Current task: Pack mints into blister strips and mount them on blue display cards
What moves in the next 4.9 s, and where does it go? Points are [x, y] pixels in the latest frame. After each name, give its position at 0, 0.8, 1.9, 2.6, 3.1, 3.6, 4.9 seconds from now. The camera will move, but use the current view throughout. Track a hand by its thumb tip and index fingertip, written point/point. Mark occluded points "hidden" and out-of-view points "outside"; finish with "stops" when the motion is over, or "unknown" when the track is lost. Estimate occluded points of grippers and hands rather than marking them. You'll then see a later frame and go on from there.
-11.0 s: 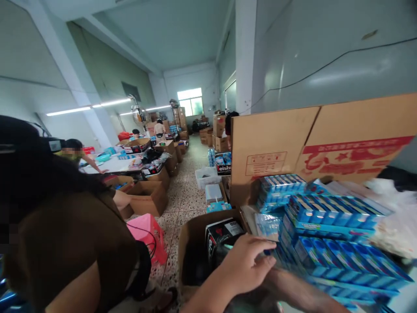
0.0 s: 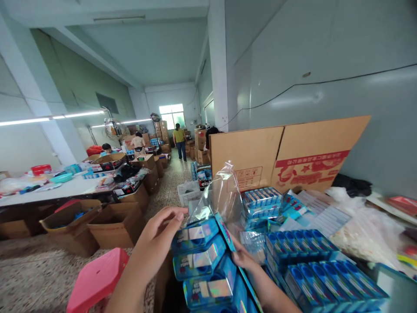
blue display card of mint packs: [208, 270] [211, 281] [220, 288] [216, 289] [226, 296] [213, 285] [262, 288]
clear plastic sleeve: [218, 198] [216, 193] [208, 191] [203, 191] [202, 187] [192, 190] [261, 208]
left hand: [184, 213]/[188, 211] [187, 229]/[188, 232] [186, 225]/[187, 220] [193, 218]/[192, 225] [207, 214]/[208, 214] [211, 227]/[214, 226] unknown
right hand: [231, 256]/[211, 233] [234, 253]/[216, 230] [230, 237]/[222, 220] [224, 240]/[219, 217] [224, 238]/[221, 221] unknown

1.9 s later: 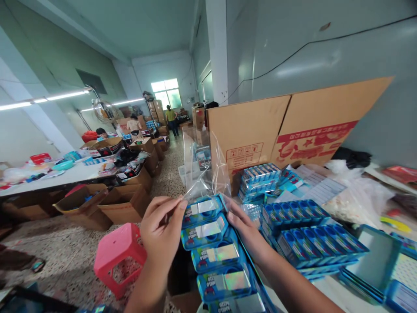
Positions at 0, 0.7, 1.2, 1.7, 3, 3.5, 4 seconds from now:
blue display card of mint packs: [218, 256] [214, 258] [223, 262] [212, 254] [257, 252] [312, 260] [297, 223]
clear plastic sleeve: [205, 170] [199, 170] [198, 165] [188, 169] [260, 183] [335, 187] [320, 194]
left hand: [183, 204]/[183, 199] [189, 196]/[188, 203] [204, 191]/[205, 191] [209, 204]/[212, 202] unknown

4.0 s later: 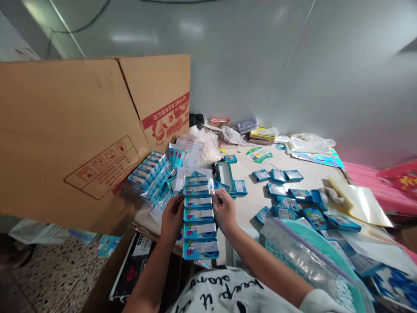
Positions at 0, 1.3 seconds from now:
left hand: [187, 201]/[184, 196] [190, 255]/[186, 227]
right hand: [213, 193]/[207, 196] [214, 264]/[216, 212]

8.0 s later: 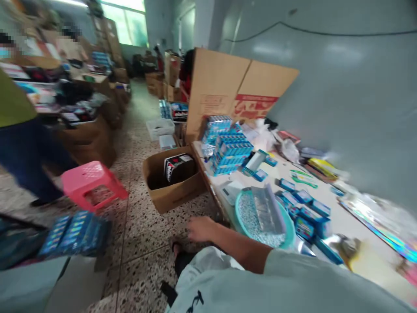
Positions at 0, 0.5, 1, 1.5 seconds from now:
clear plastic sleeve with shiny strip: [267, 209] [267, 209] [262, 197] [250, 143]
right hand: [188, 236]/[189, 231] [259, 163]/[260, 165] [264, 202]/[274, 199] [266, 155]/[261, 147]

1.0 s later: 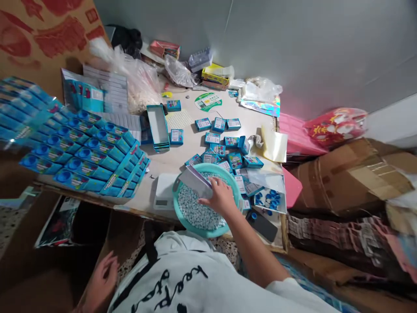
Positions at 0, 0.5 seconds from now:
clear plastic sleeve with shiny strip: [197, 182] [99, 182]
right hand: [203, 198]/[208, 180] [145, 200]/[120, 195]

